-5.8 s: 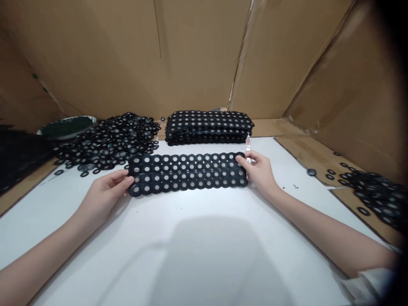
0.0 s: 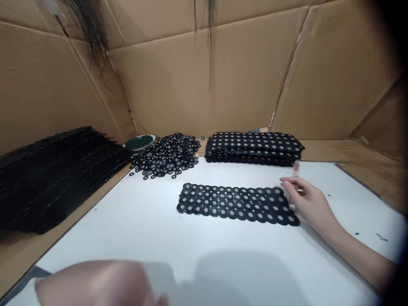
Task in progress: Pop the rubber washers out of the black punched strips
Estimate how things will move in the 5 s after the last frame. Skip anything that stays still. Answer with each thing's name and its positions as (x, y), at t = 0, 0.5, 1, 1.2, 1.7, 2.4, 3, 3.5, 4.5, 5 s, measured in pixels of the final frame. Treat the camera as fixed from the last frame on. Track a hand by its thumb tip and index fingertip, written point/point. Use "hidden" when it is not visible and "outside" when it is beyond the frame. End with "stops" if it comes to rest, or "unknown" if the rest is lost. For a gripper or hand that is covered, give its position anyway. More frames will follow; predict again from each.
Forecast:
black punched rubber strip: (235, 204) (227, 202) (235, 200) (236, 201) (235, 200) (243, 198) (237, 204) (233, 199) (236, 192) (237, 195)
red and clear craft knife: (295, 182) (246, 176) (207, 189) (207, 191) (207, 190) (205, 184) hidden hidden (232, 209) (230, 211)
right hand: (286, 183)/(281, 183) (232, 170)/(231, 182) (206, 189)/(201, 188) (205, 190)/(200, 190) (203, 188)/(201, 187) (202, 193)/(199, 189) unknown

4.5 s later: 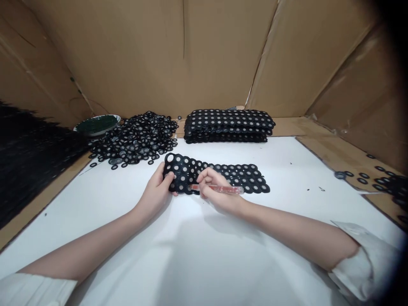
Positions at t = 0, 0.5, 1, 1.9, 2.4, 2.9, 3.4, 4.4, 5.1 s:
black punched rubber strip: (218, 172) (219, 174) (215, 172) (218, 173) (211, 181) (206, 176) (206, 173) (206, 174) (203, 176)
red and clear craft knife: (217, 189) (215, 191) (208, 193) (217, 200) (343, 156) (376, 156) (270, 172) (274, 181) (266, 183)
left hand: (177, 173)/(179, 166) (182, 187)/(178, 168) (184, 194)/(181, 178) (192, 197)/(192, 176) (182, 182)/(180, 178) (176, 176)/(173, 170) (172, 174)/(167, 169) (171, 172)/(167, 167) (167, 173)/(164, 167)
right hand: (201, 185)/(200, 184) (201, 190)/(201, 187) (198, 192)/(195, 189) (196, 193)/(196, 194) (340, 139)/(345, 141) (359, 153)/(377, 155) (254, 163)/(262, 164) (264, 172)/(269, 169) (262, 184)/(263, 173)

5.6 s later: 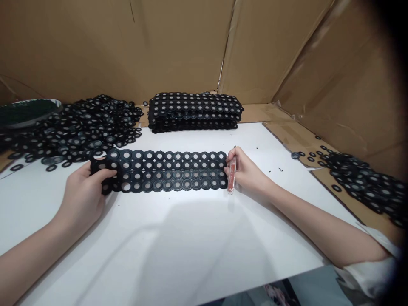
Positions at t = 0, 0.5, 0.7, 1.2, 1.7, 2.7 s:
black punched rubber strip: (164, 171) (169, 175) (171, 176) (161, 167) (161, 169) (156, 173)
red and clear craft knife: (232, 171) (226, 169) (230, 161) (229, 159) (226, 159) (220, 157)
left hand: (118, 171)/(114, 166) (124, 171)/(114, 156) (142, 180)/(138, 160) (195, 186)/(188, 180) (194, 184)/(187, 187) (194, 176)/(191, 179)
right hand: (226, 170)/(229, 161) (224, 170)/(228, 160) (227, 158)/(230, 155) (214, 165)/(209, 178) (211, 167)/(206, 180) (207, 168)/(210, 175)

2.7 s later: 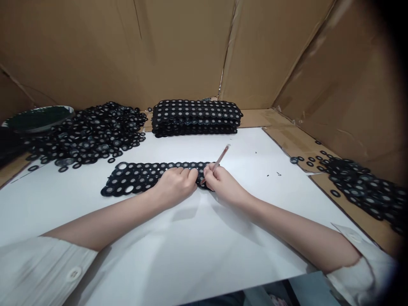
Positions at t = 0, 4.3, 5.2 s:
black punched rubber strip: (157, 175) (170, 183) (173, 175)
red and clear craft knife: (218, 162) (216, 154) (143, 171)
left hand: (192, 179)/(190, 182) (117, 167)/(120, 170) (117, 173)/(116, 164)
right hand: (205, 171)/(208, 179) (192, 148)/(181, 156) (134, 171)/(132, 172)

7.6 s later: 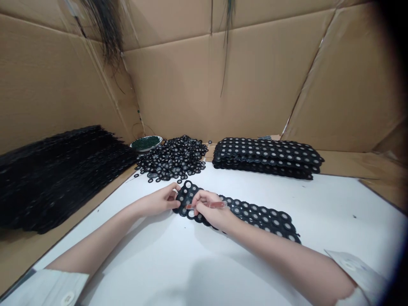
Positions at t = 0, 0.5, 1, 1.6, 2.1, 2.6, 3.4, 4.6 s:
left hand: (182, 204)/(183, 197) (178, 206)/(181, 193) (178, 206)/(177, 193) (177, 203)/(174, 191) (180, 200)/(181, 191) (186, 209)/(184, 205) (188, 202)/(185, 204) (193, 204)/(191, 209)
right hand: (198, 205)/(194, 206) (197, 204)/(193, 206) (194, 204)/(190, 210) (193, 202)/(190, 208) (203, 203)/(201, 205) (201, 205)/(197, 208) (203, 198)/(202, 201) (203, 201)/(199, 207)

